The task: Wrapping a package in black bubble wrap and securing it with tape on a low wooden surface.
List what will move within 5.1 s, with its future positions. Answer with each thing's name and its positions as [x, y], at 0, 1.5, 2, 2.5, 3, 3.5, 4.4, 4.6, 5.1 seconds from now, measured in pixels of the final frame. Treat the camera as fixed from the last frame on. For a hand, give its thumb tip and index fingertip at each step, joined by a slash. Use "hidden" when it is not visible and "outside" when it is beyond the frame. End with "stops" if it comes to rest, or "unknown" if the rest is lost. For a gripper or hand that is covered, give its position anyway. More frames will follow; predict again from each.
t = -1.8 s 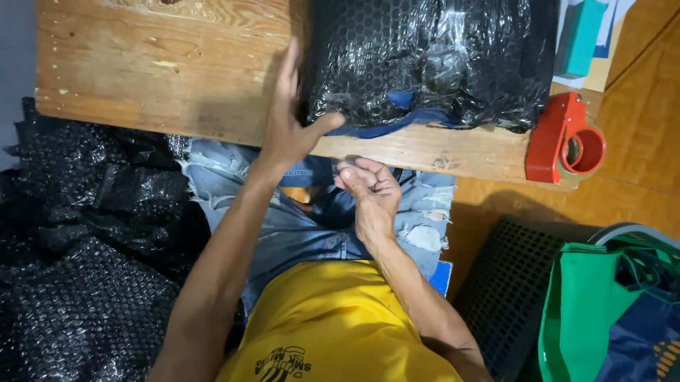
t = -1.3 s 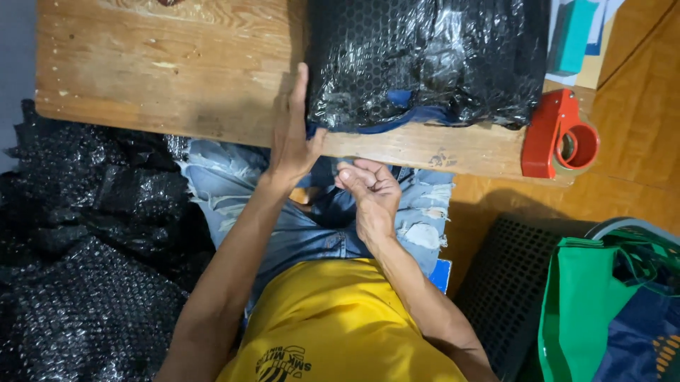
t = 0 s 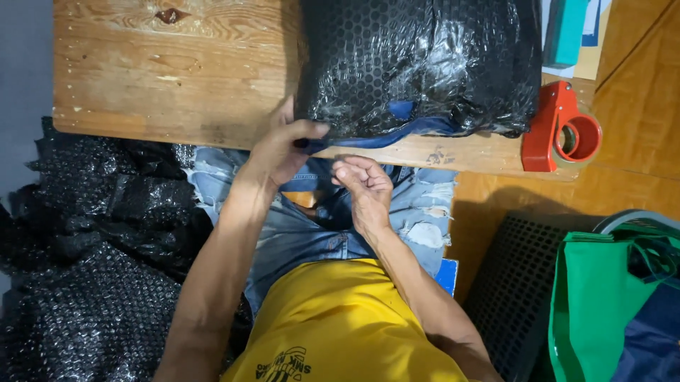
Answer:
strip of clear tape: [336, 161] [329, 145] [330, 147] [332, 152] [335, 153] [332, 150] hidden hidden hidden
left hand: [333, 130]/[323, 93] [342, 104]/[331, 104] [335, 111]/[324, 106] [341, 111]/[332, 108] [344, 111]/[336, 104] [339, 114]/[322, 99] [344, 114]/[330, 106] [333, 114]/[296, 96] [335, 110]/[324, 117]
right hand: [338, 171]/[347, 158] [327, 148]/[332, 155] [335, 155]/[346, 151] [339, 152]/[339, 152] [352, 172]/[350, 172] [363, 146]/[356, 151] [344, 140]/[343, 142] [344, 137]/[344, 139] [352, 114]/[347, 122]

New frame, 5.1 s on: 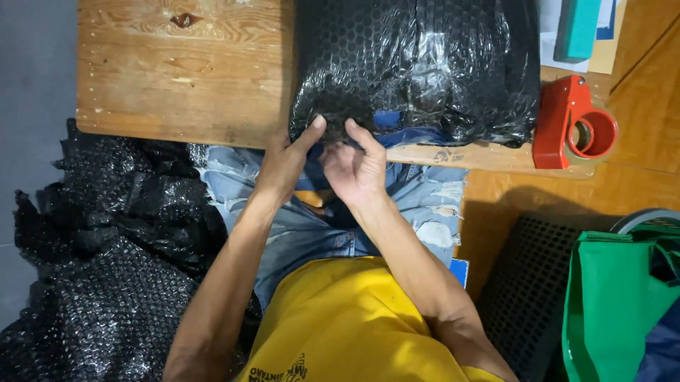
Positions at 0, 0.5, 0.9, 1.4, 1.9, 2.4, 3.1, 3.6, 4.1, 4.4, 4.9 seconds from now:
black bubble-wrapped package: [416, 62] [418, 58] [419, 60] [410, 61] [394, 57] [393, 55] [390, 57] [391, 52] [333, 55] [320, 63] [324, 60]
left hand: [331, 109]/[324, 115] [323, 117]/[310, 105] [326, 100]/[330, 105] [322, 117]/[318, 113] [311, 116]/[302, 102] [294, 130]/[286, 122] [303, 105]/[258, 74] [320, 124]/[274, 76] [206, 132]/[164, 108] [205, 143]/[149, 116] [212, 128]/[182, 103]
right hand: [350, 112]/[346, 120] [346, 126]/[348, 130] [370, 179]/[373, 148] [414, 60]/outside [396, 61]/[454, 6] [517, 122]/[560, 103] [439, 143]/[538, 87] [418, 138]/[515, 70] [346, 260]/[379, 182] [282, 204]/[264, 113] outside

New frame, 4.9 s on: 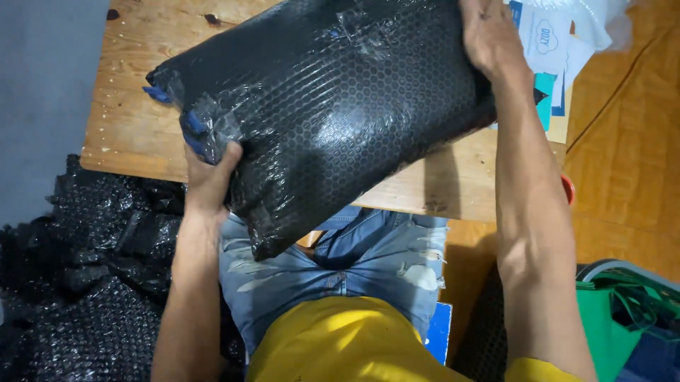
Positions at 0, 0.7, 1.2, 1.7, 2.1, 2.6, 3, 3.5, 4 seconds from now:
black bubble-wrapped package: [335, 101] [385, 82] [356, 98] [348, 97] [351, 99] [346, 104] [353, 104] [345, 110] [357, 117]
left hand: [235, 148]/[208, 128] [100, 111]/[167, 55] [281, 108]/[253, 38] [335, 102]/[293, 40] [258, 8]/outside [269, 23]/outside [259, 25]/[216, 1] [262, 122]/[205, 75] [240, 133]/[198, 103]
right hand: outside [596, 51]/[524, 18] [499, 118]/[524, 91] [401, 114]/[436, 57] [403, 109]/[440, 57] [427, 58]/[462, 16] [458, 43]/[488, 6] [477, 21]/[498, 13] [509, 86]/[541, 69]

